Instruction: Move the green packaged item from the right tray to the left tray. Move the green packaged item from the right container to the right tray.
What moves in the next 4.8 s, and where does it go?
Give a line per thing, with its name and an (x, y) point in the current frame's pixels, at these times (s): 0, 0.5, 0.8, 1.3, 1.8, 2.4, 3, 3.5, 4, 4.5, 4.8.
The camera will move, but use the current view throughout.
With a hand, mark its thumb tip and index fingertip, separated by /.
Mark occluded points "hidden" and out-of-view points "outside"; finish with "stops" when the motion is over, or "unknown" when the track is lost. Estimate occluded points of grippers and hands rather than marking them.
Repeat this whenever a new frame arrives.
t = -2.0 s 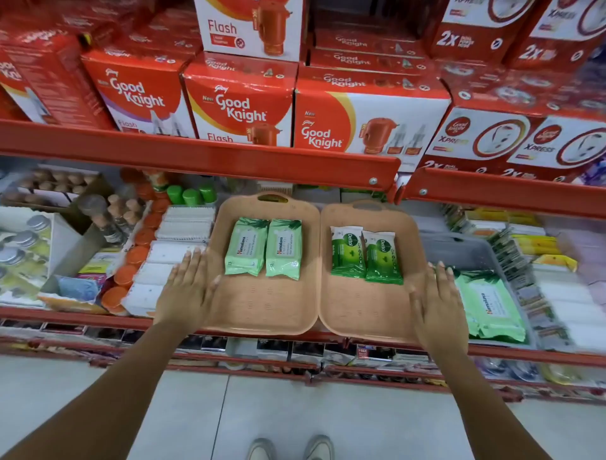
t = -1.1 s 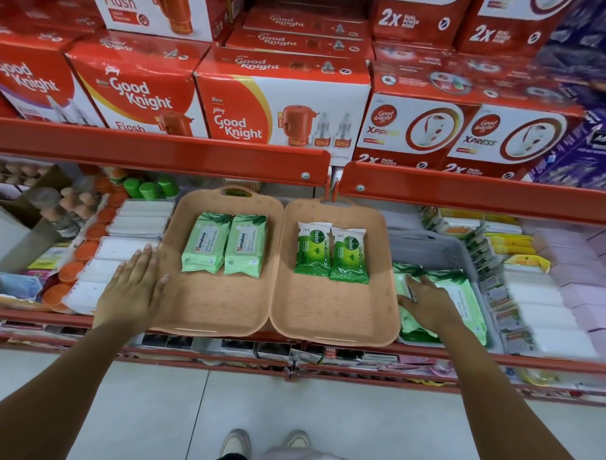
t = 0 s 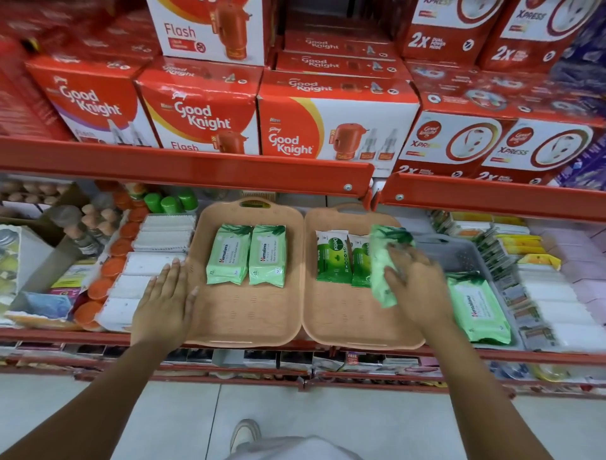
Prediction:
light green Himalaya wipes pack: (388, 264) (224, 283) (224, 291) stops
light green Himalaya wipes pack: (478, 308) (478, 308) (478, 308) (478, 308) (474, 304) (309, 276) (260, 276) (265, 281) stops
green and white Dettol wipes pack: hidden (436, 311) (436, 311) (436, 311) (436, 311) (436, 311) (436, 311) (436, 311) (435, 305) (416, 266) (335, 286)
right hand: (389, 268)/(389, 246) (225, 297)/(221, 280) (224, 303)/(220, 277) (407, 277)/(418, 264) (453, 302)/(471, 282) (302, 273)/(309, 243) (245, 284)/(251, 257) (378, 280)/(390, 258) (425, 312)/(432, 290) (411, 269)/(415, 249) (332, 285)/(334, 266)

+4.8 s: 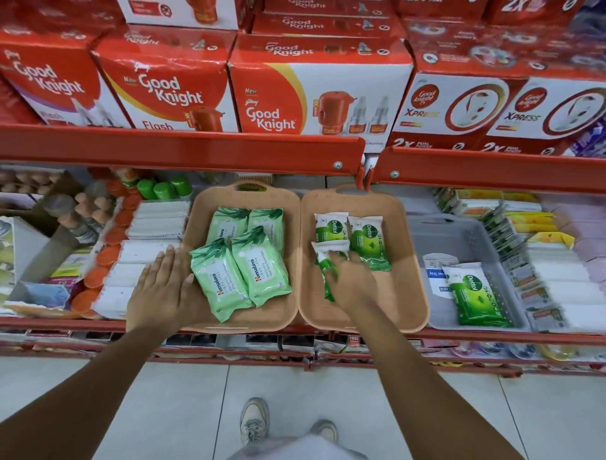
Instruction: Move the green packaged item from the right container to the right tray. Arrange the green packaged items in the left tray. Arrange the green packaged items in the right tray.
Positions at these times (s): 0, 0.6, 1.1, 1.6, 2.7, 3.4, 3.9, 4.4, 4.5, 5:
light green Himalaya wipes pack: (260, 267) (260, 267) (260, 267) (260, 267) (257, 283) (259, 287) stops
green and white Dettol wipes pack: (332, 269) (333, 279) (333, 279) (333, 279) (333, 279) (333, 279) (333, 279) (331, 281) (332, 280) (330, 291)
green and white Dettol wipes pack: (476, 295) (476, 295) (463, 277) (368, 269) (364, 274) (364, 274) (364, 274) (363, 277) (367, 277) (374, 292)
left hand: (188, 276)/(174, 251) (188, 277)/(175, 252) (190, 277)/(176, 252) (188, 277)/(175, 252) (238, 285)/(230, 250) (233, 278)/(229, 256) (232, 278)/(228, 256) (336, 268)/(336, 241) (340, 273)/(342, 245) (349, 292)/(344, 263)
right hand: (329, 269)/(331, 249) (448, 264)/(453, 251) (451, 280)/(460, 261) (355, 269)/(363, 253) (238, 282)/(255, 251) (241, 282)/(257, 256) (241, 281)/(257, 258) (354, 264)/(362, 244) (358, 265)/(364, 244) (365, 287)/(367, 262)

